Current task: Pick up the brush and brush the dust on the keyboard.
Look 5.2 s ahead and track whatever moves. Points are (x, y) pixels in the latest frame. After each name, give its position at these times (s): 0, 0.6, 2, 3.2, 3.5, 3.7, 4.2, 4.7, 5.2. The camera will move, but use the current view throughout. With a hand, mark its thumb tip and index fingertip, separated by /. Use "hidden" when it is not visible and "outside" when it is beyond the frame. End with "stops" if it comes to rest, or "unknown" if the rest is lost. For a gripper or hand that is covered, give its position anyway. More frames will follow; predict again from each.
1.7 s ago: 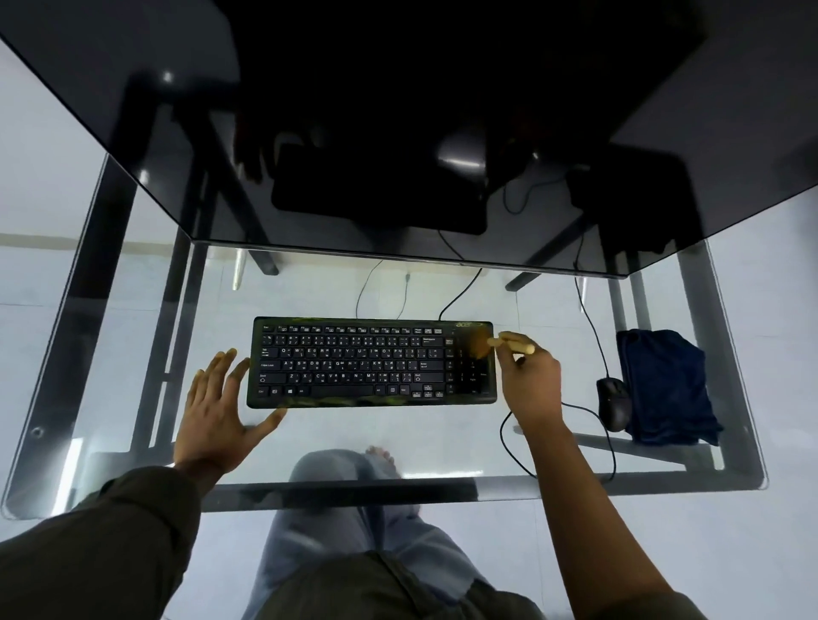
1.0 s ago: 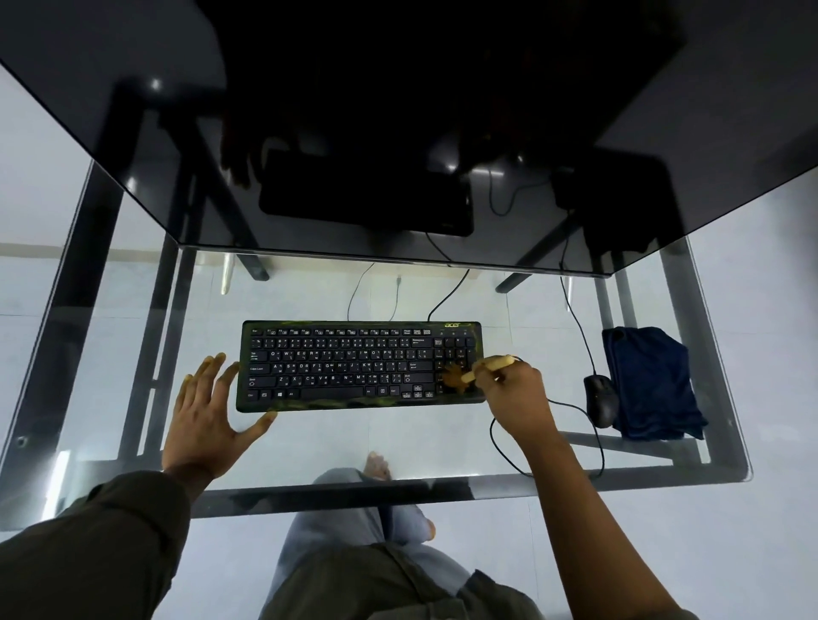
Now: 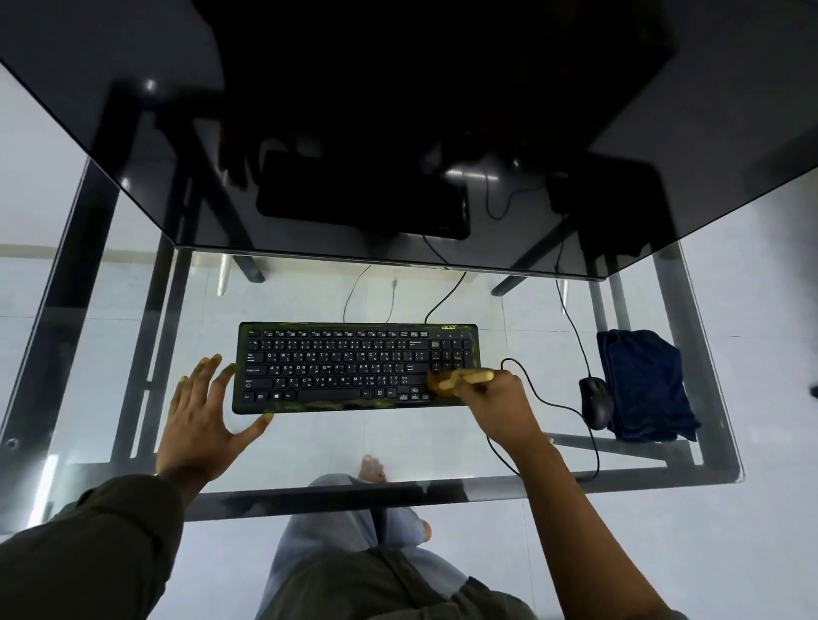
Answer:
small yellow-handled brush: (458, 378) (467, 375) (450, 353) (434, 372) (452, 362) (435, 370) (429, 330) (378, 368) (349, 335)
right hand: (463, 381)/(450, 385) (473, 375)/(460, 383) (455, 353)/(447, 361) (444, 366)/(434, 374) (462, 351)/(454, 357) (435, 377)/(428, 381) (427, 333)/(421, 331) (379, 362)/(373, 359) (353, 337)/(346, 337)

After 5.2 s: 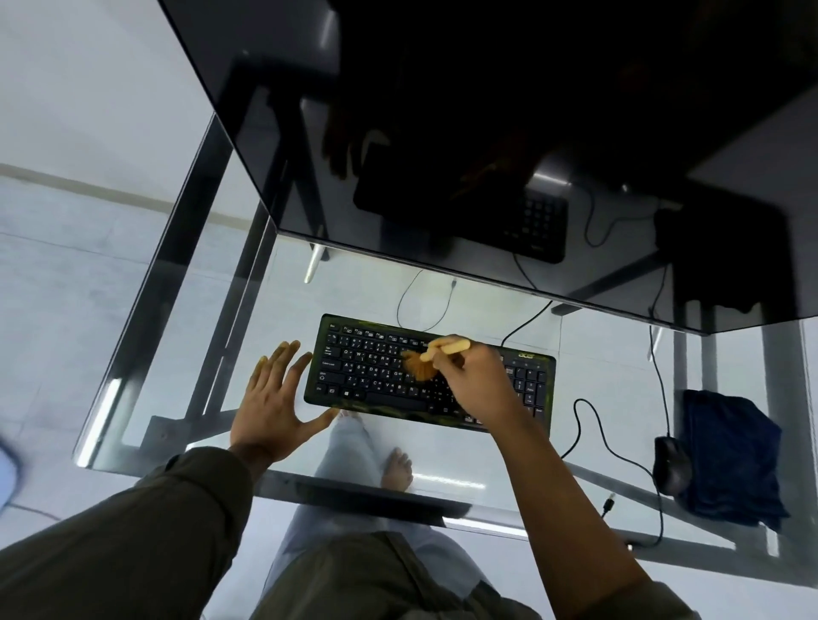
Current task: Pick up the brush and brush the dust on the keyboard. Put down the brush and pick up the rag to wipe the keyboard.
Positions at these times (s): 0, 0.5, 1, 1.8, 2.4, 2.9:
small yellow-handled brush: (435, 354) (383, 361) (443, 368) (702, 444) (740, 483) (740, 483)
left hand: (336, 410)/(309, 355) (335, 409)/(308, 356) (365, 374)/(328, 337) (691, 439)/(671, 414) (756, 434)/(737, 398) (741, 415)/(724, 405)
right hand: (434, 354)/(426, 351) (385, 362)/(379, 363) (439, 366)/(438, 362) (681, 447)/(678, 447) (778, 470)/(787, 459) (796, 471)/(784, 469)

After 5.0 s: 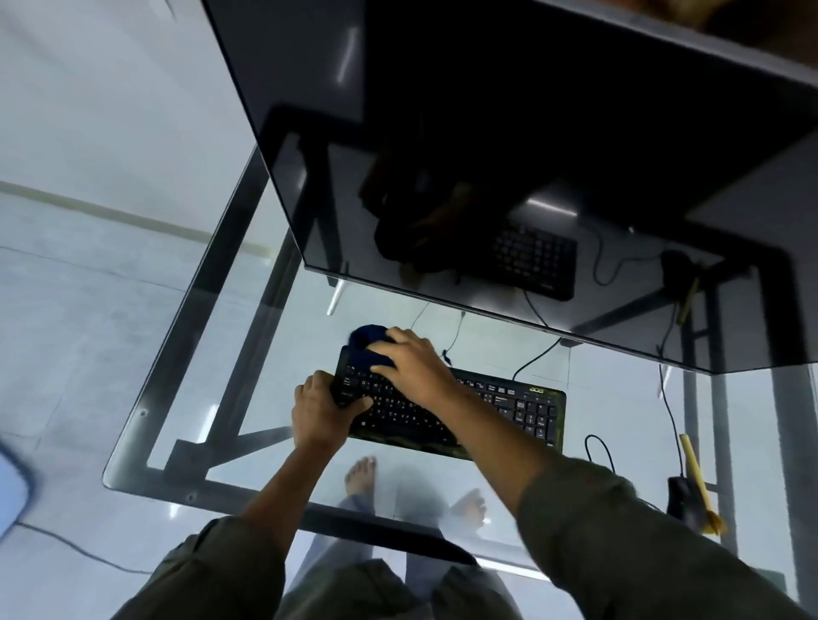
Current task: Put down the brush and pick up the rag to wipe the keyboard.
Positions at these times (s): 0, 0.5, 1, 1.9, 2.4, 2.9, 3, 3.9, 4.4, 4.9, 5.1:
dark blue rag: (372, 348) (447, 361) (440, 363) (487, 370) (566, 453) (572, 439) (574, 447) (574, 385) (568, 391) (482, 447) (544, 479)
left hand: (368, 400)/(337, 391) (369, 397)/(336, 389) (369, 397)/(335, 390) (384, 393)/(361, 355) (473, 421)/(457, 357) (473, 420)/(457, 357) (472, 421)/(458, 357) (471, 421)/(457, 356) (471, 422)/(456, 358) (417, 411)/(424, 356) (399, 404)/(410, 353)
right hand: (375, 368)/(369, 346) (438, 379)/(432, 361) (442, 384)/(436, 364) (493, 387)/(499, 367) (553, 471)/(564, 455) (561, 451)/(572, 436) (565, 458)/(575, 442) (566, 401)/(569, 393) (558, 405)/(563, 396) (470, 462)/(485, 447) (536, 484)/(552, 483)

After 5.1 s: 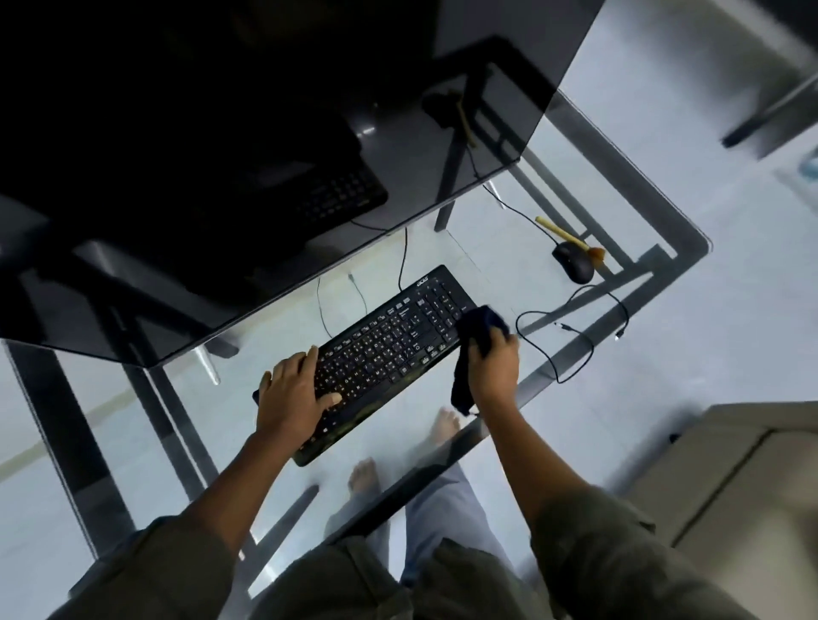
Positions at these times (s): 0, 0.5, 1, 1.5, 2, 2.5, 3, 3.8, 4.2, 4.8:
dark blue rag: (477, 335) (469, 335) (460, 343) (476, 327) (462, 336) (380, 403) (381, 399) (463, 321) (408, 373) (405, 370)
left hand: (337, 391)/(309, 347) (336, 392)/(311, 348) (336, 395)/(310, 350) (337, 393)/(312, 348) (336, 395)/(311, 350) (336, 394)/(311, 349) (337, 396)/(311, 351) (333, 398)/(307, 353) (333, 400)/(309, 355) (296, 401)/(276, 375)
right hand: (474, 343)/(484, 332) (466, 336)/(476, 332) (460, 340)/(468, 340) (473, 327)/(480, 328) (465, 337)/(475, 330) (373, 412)/(384, 402) (385, 405)/(395, 390) (453, 335)/(468, 329) (411, 371)/(423, 360) (394, 384)/(404, 374)

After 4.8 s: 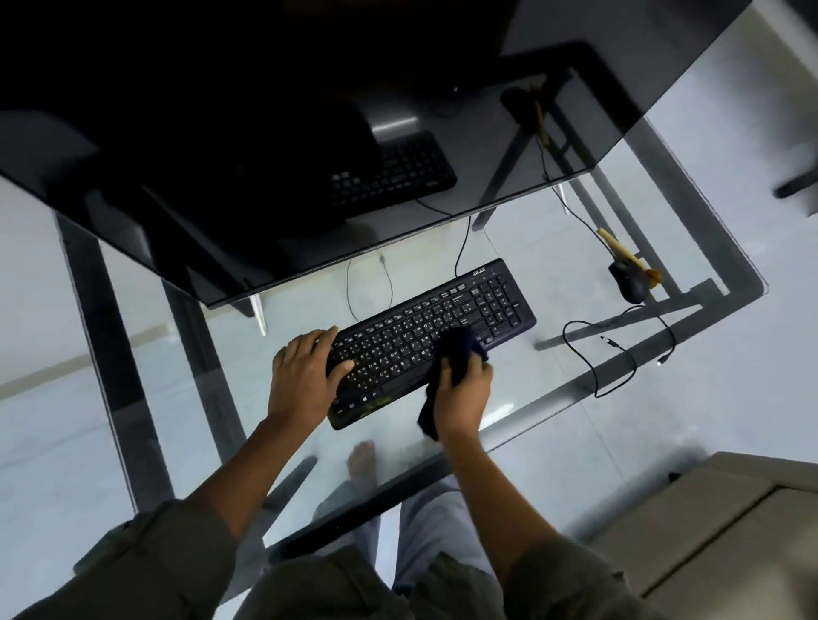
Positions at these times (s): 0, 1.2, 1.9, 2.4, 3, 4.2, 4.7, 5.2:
dark blue rag: (455, 354) (382, 430) (359, 435) (343, 436) (359, 433) (328, 439) (304, 397) (312, 404)
left hand: (344, 363)/(328, 335) (431, 408)/(431, 385) (385, 412)/(379, 396) (363, 424)/(354, 410) (380, 417)/(373, 402) (338, 429)/(330, 417) (314, 386)/(306, 373) (315, 382)/(309, 371)
right hand: (443, 365)/(452, 358) (457, 377)/(414, 295) stops

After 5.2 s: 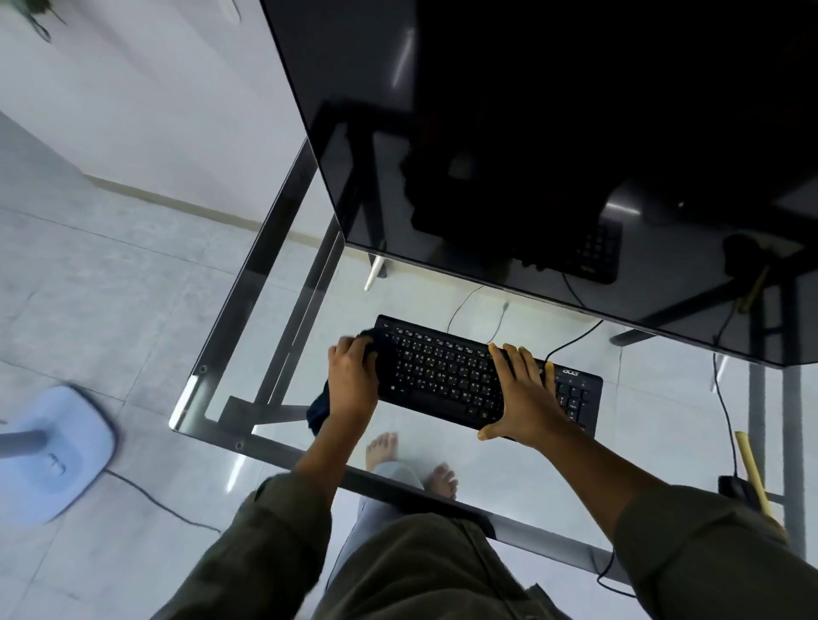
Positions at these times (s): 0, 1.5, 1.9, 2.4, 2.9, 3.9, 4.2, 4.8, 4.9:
dark blue rag: (355, 362) (489, 385) (579, 400) (588, 399) (530, 373) (470, 371) (555, 388) (404, 368) (402, 371)
left hand: (370, 349)/(373, 337) (480, 398)/(483, 369) (566, 410)/(571, 399) (380, 352)/(372, 345) (380, 352)/(375, 348) (380, 352)/(375, 351) (381, 352)/(375, 351) (363, 353)/(370, 347) (364, 340)/(367, 339)
right hand: (480, 436)/(498, 343) (543, 456)/(599, 420) (574, 419)/(593, 398) (570, 404)/(600, 390) (542, 394)/(545, 379) (468, 389)/(482, 371) (532, 400)/(551, 394) (407, 370)/(435, 351) (406, 375)/(426, 371)

